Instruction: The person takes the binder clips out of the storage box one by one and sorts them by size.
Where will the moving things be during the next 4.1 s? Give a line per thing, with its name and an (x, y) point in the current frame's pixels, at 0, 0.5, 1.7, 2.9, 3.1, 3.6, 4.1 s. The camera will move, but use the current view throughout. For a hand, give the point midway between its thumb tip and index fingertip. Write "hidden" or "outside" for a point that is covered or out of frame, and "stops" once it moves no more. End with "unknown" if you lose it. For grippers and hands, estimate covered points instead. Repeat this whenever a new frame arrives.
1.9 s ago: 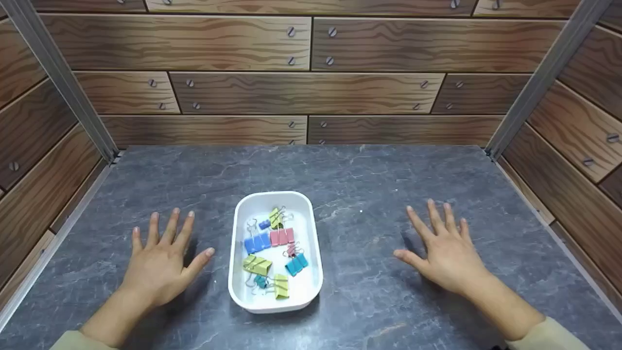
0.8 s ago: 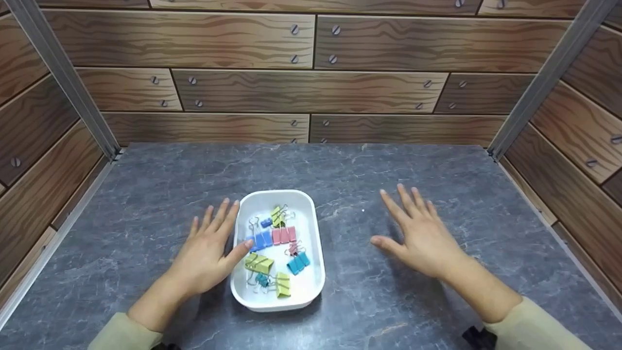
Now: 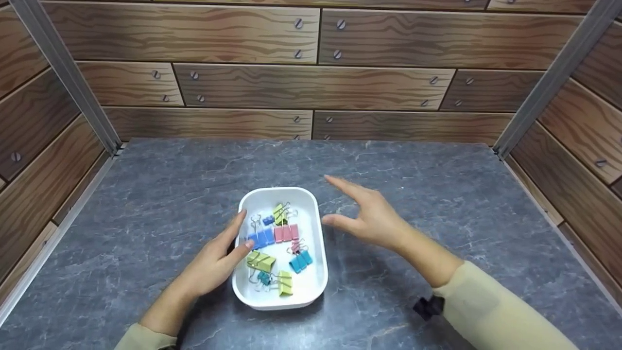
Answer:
large pink binder clip: (287, 233) (287, 233) (287, 233) (284, 222) (287, 212) (330, 199) (348, 212)
right hand: (334, 201) (306, 199) (292, 214) (294, 205) (301, 194) (342, 180) (357, 195)

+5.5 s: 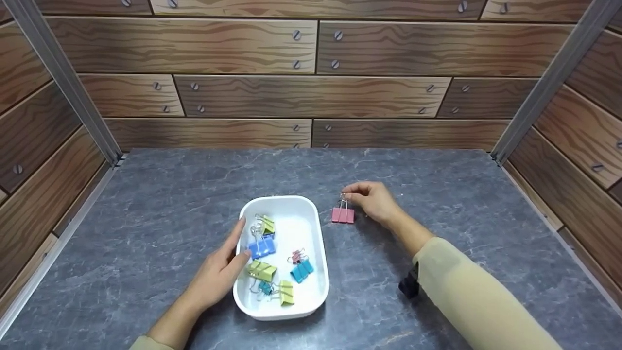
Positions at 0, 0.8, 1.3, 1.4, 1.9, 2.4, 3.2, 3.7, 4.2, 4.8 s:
large blue binder clip: (262, 248) (262, 248) (262, 248) (262, 248) (262, 248) (262, 248) (262, 248) (263, 249) (264, 241) (278, 221)
right hand: (352, 200) (358, 185) (329, 179) (322, 181) (289, 199) (273, 212) (267, 228) (268, 231) (271, 221) (284, 201)

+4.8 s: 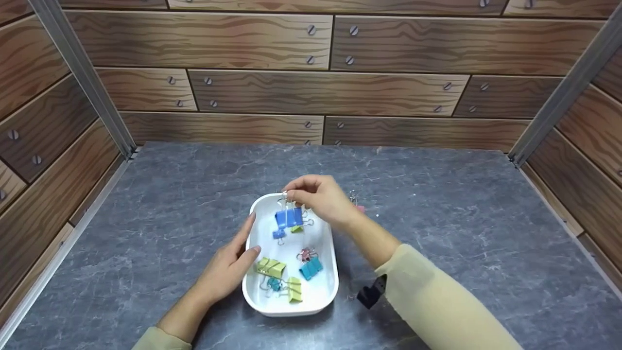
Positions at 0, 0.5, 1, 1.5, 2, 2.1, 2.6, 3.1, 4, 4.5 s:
large blue binder clip: (289, 218) (321, 201) (355, 196) (377, 201) (386, 208) (387, 209) (387, 211) stops
right hand: (295, 198) (328, 183) (363, 178) (386, 183) (395, 191) (395, 192) (396, 195) stops

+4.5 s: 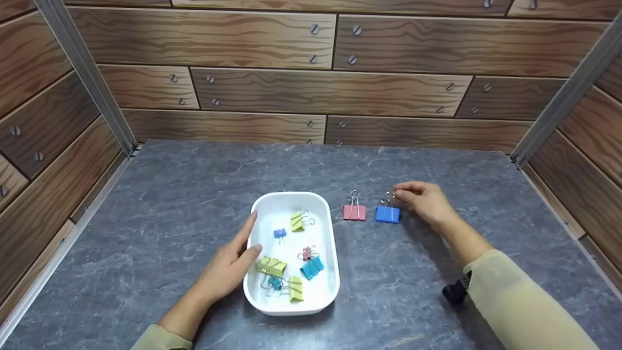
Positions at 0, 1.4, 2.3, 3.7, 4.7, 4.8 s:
large yellow binder clip: (273, 266) (273, 266) (273, 266) (274, 272) (286, 247) (289, 243)
right hand: (401, 195) (292, 236) (282, 264) (282, 276) (295, 246) (298, 241)

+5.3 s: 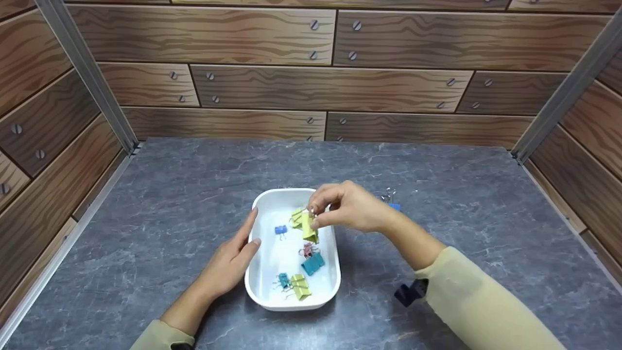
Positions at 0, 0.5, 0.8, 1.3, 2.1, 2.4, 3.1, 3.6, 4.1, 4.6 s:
large yellow binder clip: (309, 228) (339, 216) (374, 203) (410, 201) (422, 209) (423, 212) stops
right hand: (321, 225) (349, 209) (384, 196) (419, 191) (430, 196) (432, 199) (431, 202) (431, 200) (443, 182) (403, 179)

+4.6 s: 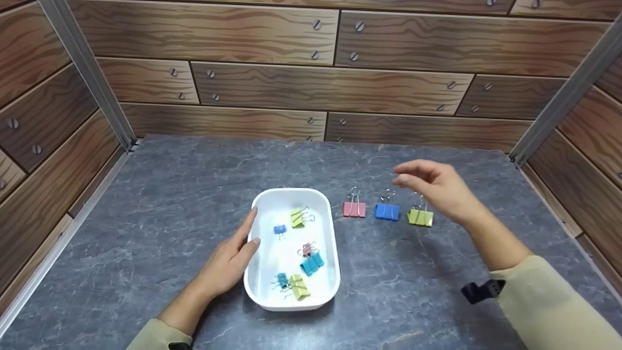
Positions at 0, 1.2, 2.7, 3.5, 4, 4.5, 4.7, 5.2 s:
medium yellow binder clip: (298, 286) (298, 286) (303, 292) (294, 282) (293, 267) (326, 229) (343, 219) (360, 222)
right hand: (403, 180) (297, 267) (298, 288) (295, 274) (299, 255) (332, 218) (349, 208) (365, 211)

